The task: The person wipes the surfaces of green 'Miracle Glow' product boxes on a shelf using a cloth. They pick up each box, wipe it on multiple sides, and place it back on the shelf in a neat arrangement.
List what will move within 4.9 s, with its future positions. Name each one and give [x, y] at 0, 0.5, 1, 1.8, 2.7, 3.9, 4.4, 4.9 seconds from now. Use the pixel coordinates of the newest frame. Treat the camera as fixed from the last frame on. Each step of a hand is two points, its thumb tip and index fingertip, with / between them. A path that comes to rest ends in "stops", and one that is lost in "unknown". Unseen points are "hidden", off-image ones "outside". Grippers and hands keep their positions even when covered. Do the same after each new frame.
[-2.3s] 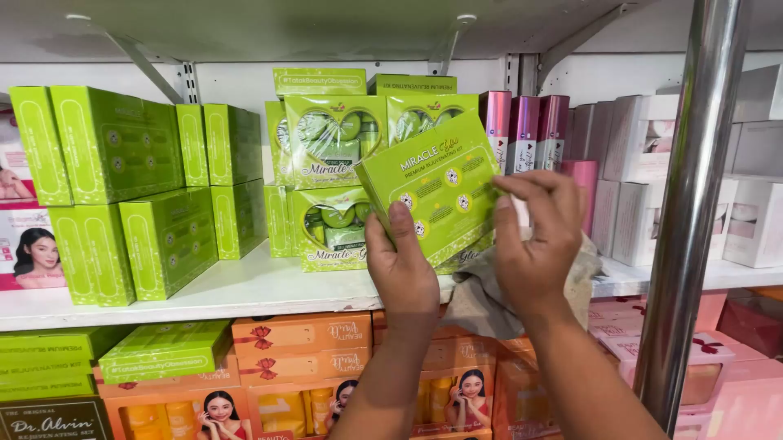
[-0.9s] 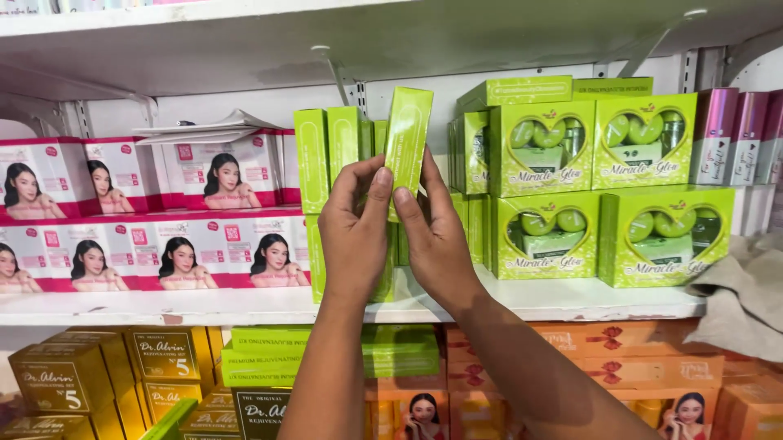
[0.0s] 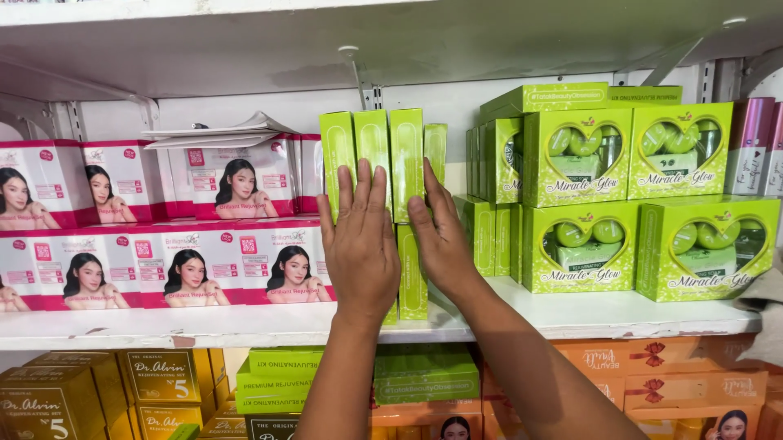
green Miracle Glow box: [407, 165] [409, 165] [405, 166] [389, 169] stops
green Miracle Glow box: [712, 249] [712, 249] [712, 249] [712, 249] [712, 249] [712, 249] [716, 255] [728, 254]
left hand: [385, 213]/[379, 170] [380, 225]/[381, 176] [381, 230]/[380, 185] [390, 237]/[392, 199] [365, 256]/[365, 203] [726, 239]/[673, 184] [725, 252]/[661, 198] [738, 260]/[690, 196]
right hand: [411, 202]/[425, 164] [403, 211]/[424, 169] [411, 214]/[421, 179] [409, 216]/[414, 195] [475, 260]/[476, 218] [755, 245]/[767, 204] [758, 226]/outside outside

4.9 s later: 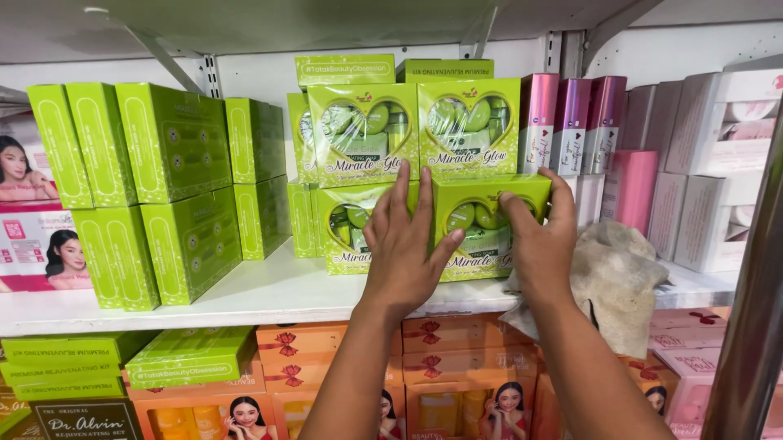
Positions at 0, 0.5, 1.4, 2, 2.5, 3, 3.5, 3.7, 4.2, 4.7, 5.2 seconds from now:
green Miracle Glow box: [488, 229] [453, 235] [407, 239] [403, 229] [384, 229] [379, 225] [375, 214] [382, 228] [392, 233] [386, 208] [411, 176]
beige cleaning cloth: [608, 284] [608, 284] [578, 285] [583, 280] [456, 244] [452, 250] [449, 250] [461, 218] [455, 241] [440, 254] [435, 218]
left hand: [462, 234]/[425, 171] [420, 230]/[404, 207] [353, 223]/[346, 205] [322, 206]/[335, 204] [306, 210]/[329, 216] [298, 210]/[320, 216] [289, 210]/[314, 214] [302, 211]/[324, 210] [311, 211]/[334, 208] [293, 201]/[322, 193] [328, 170]/[354, 161]
right hand: [506, 196]/[536, 170] [469, 202]/[496, 173] [489, 224]/[504, 201] [531, 244]/[566, 226] [355, 265]/[338, 216] [352, 256]/[330, 209] [368, 254]/[352, 217] [384, 204]/[371, 156] [414, 179]/[432, 150] [391, 254]/[389, 212] [346, 236]/[394, 145]

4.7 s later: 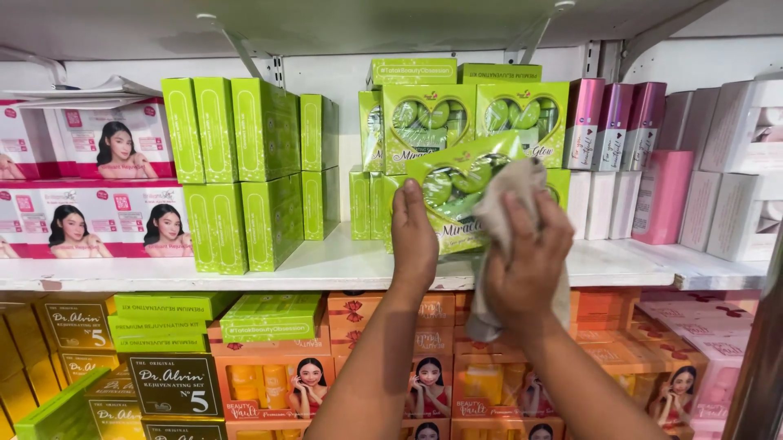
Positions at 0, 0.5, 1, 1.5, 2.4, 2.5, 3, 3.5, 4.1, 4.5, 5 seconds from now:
green Miracle Glow box: [471, 196] [512, 166] [560, 151] [501, 191] [510, 197] [522, 196] [538, 189] [527, 197] [355, 186] [317, 209] [307, 221]
beige cleaning cloth: [520, 238] [531, 204] [580, 249] [581, 213] [552, 233] [563, 225] [620, 268] [633, 269] stops
left hand: [408, 184]/[420, 180] [466, 156]/[475, 150] [474, 168]/[452, 158] [459, 187]/[476, 197] [475, 194]/[491, 198] [484, 194]/[504, 199] [506, 187]/[516, 189] [508, 193]/[509, 190] [375, 202]/[335, 186] [329, 211]/[293, 202] [295, 228]/[272, 198]
right hand: [500, 230]/[509, 193] [474, 211]/[533, 136] [618, 190]/[670, 118] [563, 202]/[606, 139] [553, 200]/[560, 160] [525, 228]/[524, 187] [649, 197]/[659, 169] [633, 206]/[621, 189] [392, 231]/[383, 189] [339, 225]/[330, 188] [320, 219]/[317, 204]

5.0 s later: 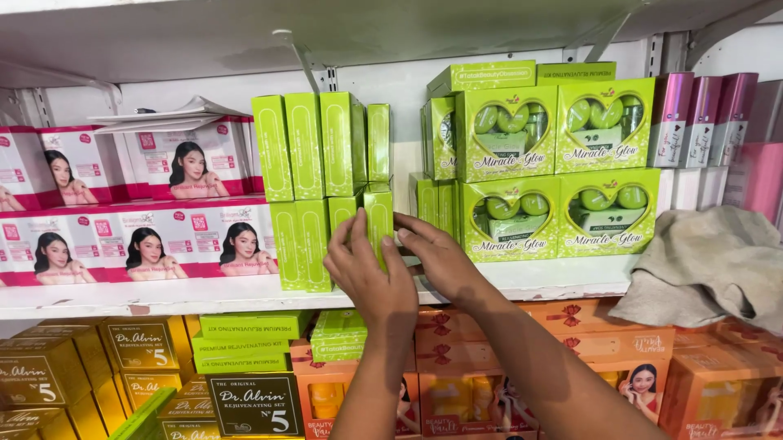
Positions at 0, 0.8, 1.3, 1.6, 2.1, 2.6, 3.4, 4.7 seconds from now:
green Miracle Glow box: [379, 232] [373, 234] [375, 233] [380, 232] [396, 234] stops
green Miracle Glow box: [486, 78] [486, 78] [486, 78] [486, 78] [486, 78] [486, 78] [509, 77] [588, 104]
left hand: [385, 241]/[362, 213] [370, 226]/[357, 186] [389, 228]/[362, 186] [392, 228]/[364, 187] [443, 224]/[416, 181] [551, 161]/[511, 120] [506, 92]/[452, 68] [552, 155]/[526, 147]
right hand: [405, 231]/[393, 215] [380, 244]/[393, 206] [382, 248]/[390, 209] [389, 249]/[400, 210] [445, 231]/[450, 183] [584, 160]/[594, 104] [537, 74]/[543, 48] [651, 158]/[678, 118]

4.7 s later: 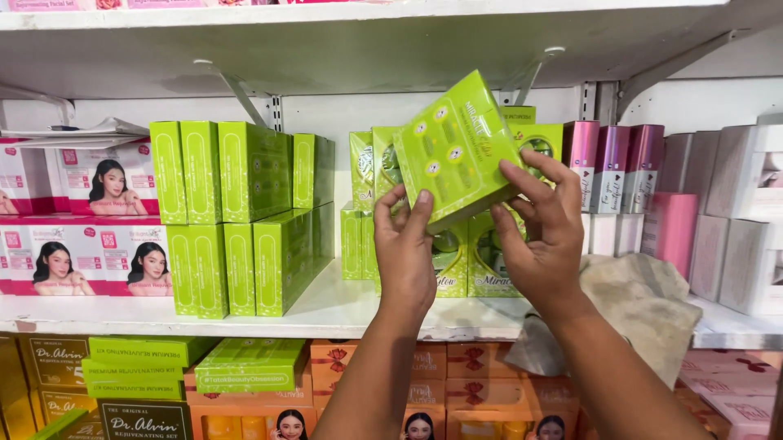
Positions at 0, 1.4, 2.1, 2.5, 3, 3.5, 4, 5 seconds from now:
green Miracle Glow box: [455, 152] [492, 243] [497, 254] [509, 259] [488, 250] [498, 256] [491, 249] [474, 230]
beige cleaning cloth: [618, 312] [592, 318] [589, 329] [614, 233] [521, 244] [516, 221] [537, 207] [480, 257]
left hand: [424, 197]/[409, 188] [485, 245]/[474, 244] [480, 251]/[479, 256] [480, 248]/[476, 269] [443, 242]/[460, 263] [442, 243]/[460, 262] [426, 239]/[448, 239] [410, 240]/[431, 235]
right hand: [498, 206]/[504, 171] [593, 248]/[601, 245] [572, 285]/[588, 287] [650, 194]/[656, 208] [497, 259]/[513, 220] [499, 230]/[514, 189] [528, 193]/[544, 173] [454, 307]/[436, 259]

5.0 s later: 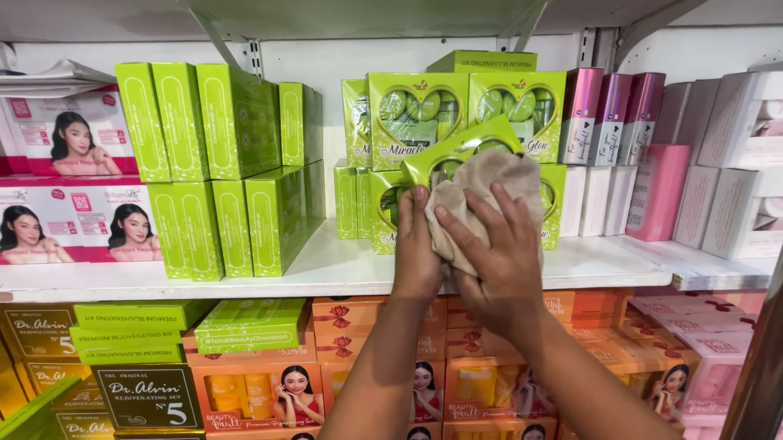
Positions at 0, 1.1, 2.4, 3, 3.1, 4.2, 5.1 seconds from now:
green Miracle Glow box: [471, 183] [518, 182] [500, 218] [510, 205] [505, 199] [292, 108] [265, 112]
beige cleaning cloth: [487, 208] [600, 213] [568, 190] [631, 242] stops
left hand: [413, 192]/[433, 187] [432, 189]/[439, 172] [444, 199]/[461, 201] [477, 193]/[470, 182] [486, 191]/[467, 172] [266, 131]/[263, 109] [242, 144]/[230, 103]
right hand: [462, 259]/[445, 210] [589, 201]/[601, 180] [563, 188]/[564, 143] [583, 204]/[587, 186] [540, 223]/[544, 186] [285, 136]/[305, 85] [282, 138]/[299, 99]

